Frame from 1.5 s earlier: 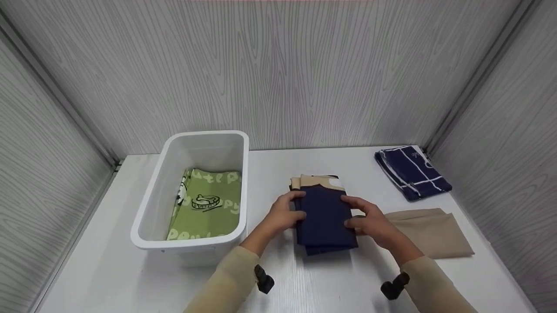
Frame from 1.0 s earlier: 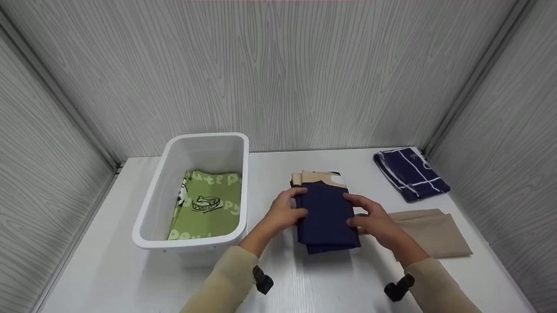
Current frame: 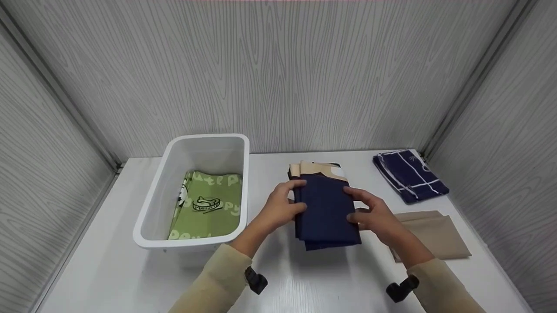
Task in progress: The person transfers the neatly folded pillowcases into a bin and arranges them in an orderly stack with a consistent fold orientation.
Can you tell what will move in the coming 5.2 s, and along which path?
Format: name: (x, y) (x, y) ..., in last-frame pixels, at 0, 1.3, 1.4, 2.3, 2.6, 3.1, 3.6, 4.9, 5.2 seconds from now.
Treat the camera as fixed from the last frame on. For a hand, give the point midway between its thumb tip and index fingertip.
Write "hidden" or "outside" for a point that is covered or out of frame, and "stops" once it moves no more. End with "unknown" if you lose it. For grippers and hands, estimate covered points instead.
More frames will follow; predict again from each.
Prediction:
navy folded pillowcase with beige band: (325, 205) (315, 201) (314, 201) (302, 195) (296, 193) (286, 191) (274, 190) (249, 189) (243, 190)
left hand: (302, 190) (293, 187) (292, 187) (278, 182) (273, 180) (262, 178) (250, 177) (225, 176) (218, 176)
right hand: (341, 199) (332, 194) (331, 194) (318, 188) (315, 186) (305, 183) (294, 181) (272, 179) (266, 180)

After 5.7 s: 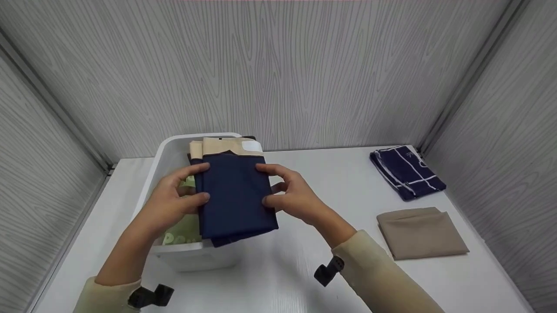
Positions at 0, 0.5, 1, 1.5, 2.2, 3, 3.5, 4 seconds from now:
navy folded pillowcase with beige band: (231, 190) (223, 191) (218, 190) (211, 190) (206, 192) (201, 190) stops
left hand: (206, 176) (198, 176) (193, 175) (187, 176) (184, 179) (181, 176) stops
right hand: (257, 180) (248, 182) (241, 181) (233, 181) (225, 183) (217, 181) (212, 181) (212, 180)

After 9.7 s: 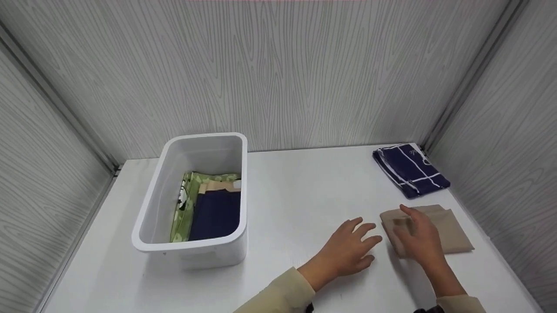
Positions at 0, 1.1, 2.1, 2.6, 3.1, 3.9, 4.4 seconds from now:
tan folded pillowcase: (427, 230) (423, 230) (395, 227) (380, 225) (369, 223) (347, 221) (336, 219)
left hand: (372, 241) (407, 257) (378, 240) (360, 235) (351, 238) (337, 244) (332, 249)
right hand: (394, 211) (422, 220) (389, 217) (373, 213) (362, 211) (337, 206) (321, 203)

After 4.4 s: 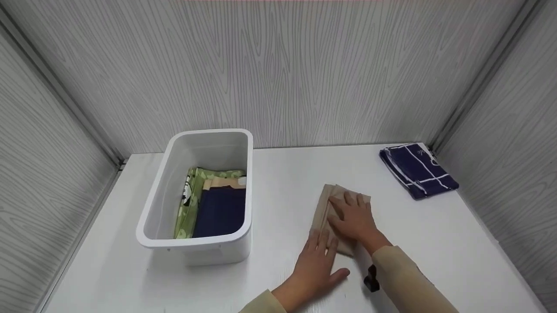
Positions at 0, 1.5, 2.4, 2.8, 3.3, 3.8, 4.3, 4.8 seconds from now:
tan folded pillowcase: (341, 219) (329, 218) (330, 218) (331, 219) (332, 215) (333, 218) stops
left hand: (337, 249) (315, 220) (299, 213) (303, 212) (303, 208) (301, 204) (308, 197) (311, 193)
right hand: (327, 202) (340, 200) (356, 215) (357, 213) (360, 211) (359, 212) (357, 206) (353, 202)

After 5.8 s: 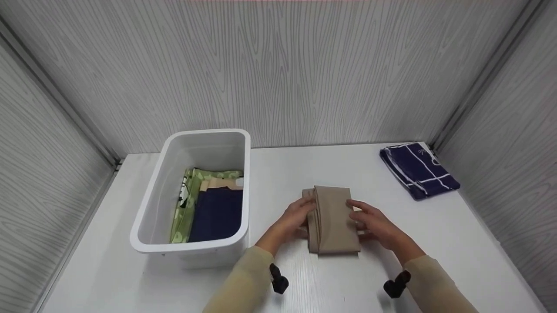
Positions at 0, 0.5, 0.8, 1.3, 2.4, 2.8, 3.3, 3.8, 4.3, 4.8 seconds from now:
tan folded pillowcase: (332, 220) (332, 220) (332, 220) (333, 221) (336, 215) (335, 212) (333, 209) (331, 204) (328, 199) (325, 196)
left hand: (313, 196) (312, 209) (312, 209) (312, 209) (314, 204) (312, 201) (310, 197) (308, 193) (304, 188) (300, 185)
right hand: (345, 203) (345, 210) (345, 211) (346, 212) (350, 208) (349, 205) (347, 202) (347, 197) (344, 192) (340, 189)

